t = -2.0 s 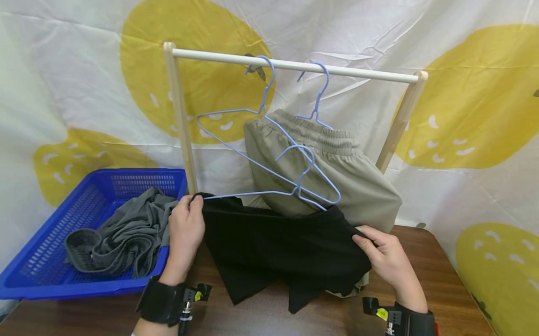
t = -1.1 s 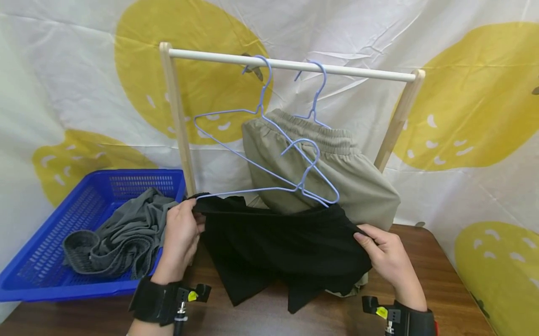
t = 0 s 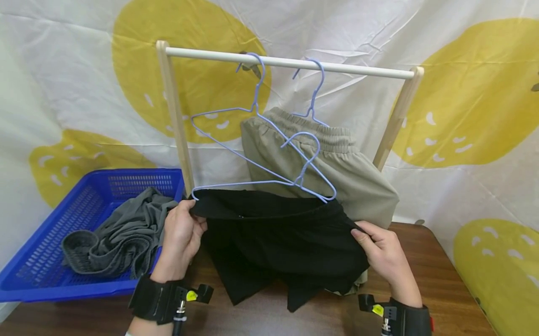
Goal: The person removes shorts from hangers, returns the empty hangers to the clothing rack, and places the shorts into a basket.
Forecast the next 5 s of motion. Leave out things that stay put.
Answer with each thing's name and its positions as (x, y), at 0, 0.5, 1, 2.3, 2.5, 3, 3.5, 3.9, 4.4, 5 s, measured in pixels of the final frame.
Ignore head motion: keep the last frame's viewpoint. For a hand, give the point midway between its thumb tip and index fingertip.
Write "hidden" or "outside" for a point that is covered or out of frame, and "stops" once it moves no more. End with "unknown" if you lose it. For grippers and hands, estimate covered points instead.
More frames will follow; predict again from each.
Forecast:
black shorts: (278, 246) (278, 246) (278, 247) (284, 254) (284, 254) (285, 255) stops
light blue wire hanger: (289, 196) (286, 195) (283, 196) (280, 200) (279, 201) (274, 207) (271, 212) (270, 213) (269, 213) (265, 211)
left hand: (196, 200) (200, 199) (206, 202) (200, 192) (204, 191) (228, 192) (230, 194) (230, 195) (229, 194) (225, 194)
right hand: (339, 225) (337, 225) (335, 224) (332, 226) (331, 226) (329, 226) (328, 228) (327, 225) (330, 222) (336, 219)

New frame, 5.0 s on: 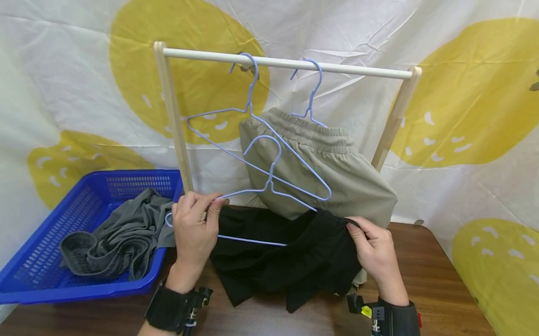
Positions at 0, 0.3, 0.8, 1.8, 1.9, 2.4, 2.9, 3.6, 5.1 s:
black shorts: (286, 259) (286, 258) (286, 258) (287, 258) (287, 259) (287, 260) (289, 261) (288, 262) (288, 272)
light blue wire hanger: (264, 212) (260, 209) (256, 206) (251, 202) (251, 203) (251, 204) (252, 204) (250, 202) (262, 206)
left hand: (224, 195) (219, 193) (216, 191) (207, 190) (207, 189) (207, 190) (207, 191) (205, 190) (218, 193)
right hand: (335, 220) (337, 219) (340, 218) (347, 218) (348, 218) (347, 223) (351, 231) (357, 239) (348, 226)

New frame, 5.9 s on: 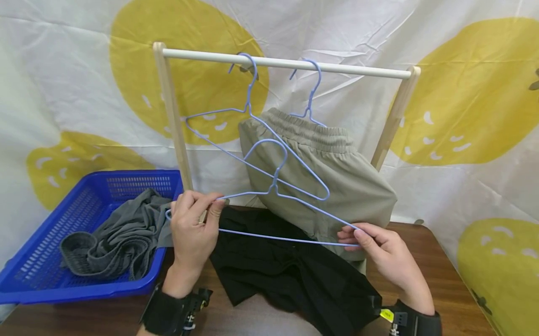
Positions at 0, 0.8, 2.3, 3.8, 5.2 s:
light blue wire hanger: (269, 211) (275, 200) (279, 159) (261, 129) (244, 134)
right hand: (340, 226) (349, 221) (344, 207) (320, 171) (295, 176)

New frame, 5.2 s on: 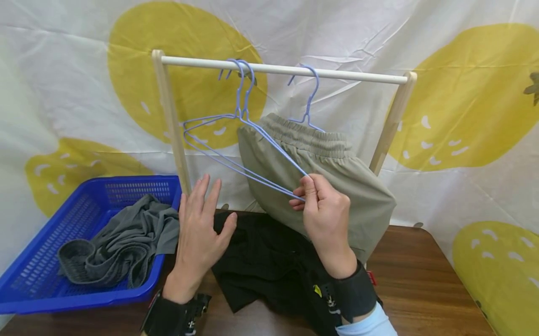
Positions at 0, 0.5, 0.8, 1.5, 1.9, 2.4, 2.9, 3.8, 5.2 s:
left hand: (226, 195) (226, 195) (227, 195) (228, 196) (228, 196) (229, 197) (230, 199) (249, 213) (286, 250)
right hand: (294, 181) (291, 187) (293, 196) (306, 217) (308, 221) (310, 223) (310, 226) (308, 236) (304, 233)

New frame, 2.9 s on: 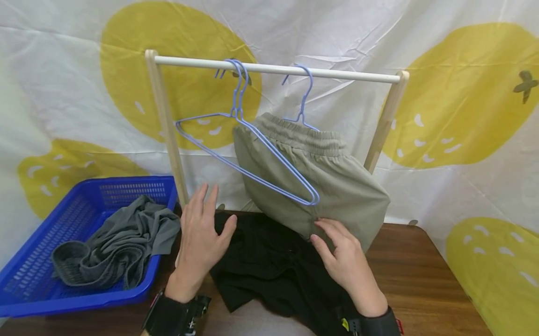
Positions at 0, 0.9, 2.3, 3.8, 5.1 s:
black shorts: (279, 273) (279, 273) (279, 273) (279, 270) (252, 274)
left hand: (225, 198) (245, 212) (283, 249) (273, 256) (243, 256)
right hand: (306, 225) (304, 234) (300, 232) (290, 238) (288, 240)

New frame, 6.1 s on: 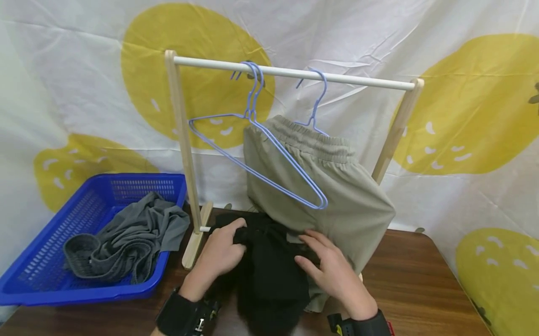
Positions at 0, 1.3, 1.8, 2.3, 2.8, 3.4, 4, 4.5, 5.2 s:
black shorts: (265, 268) (247, 240) (235, 235) (209, 226) (185, 222) (153, 216) (130, 212) (129, 215) (128, 218)
left hand: (243, 235) (221, 212) (206, 208) (182, 204) (152, 203) (114, 203) (93, 208) unknown
right hand: (291, 240) (288, 233) (283, 235) (279, 238) (276, 240) stops

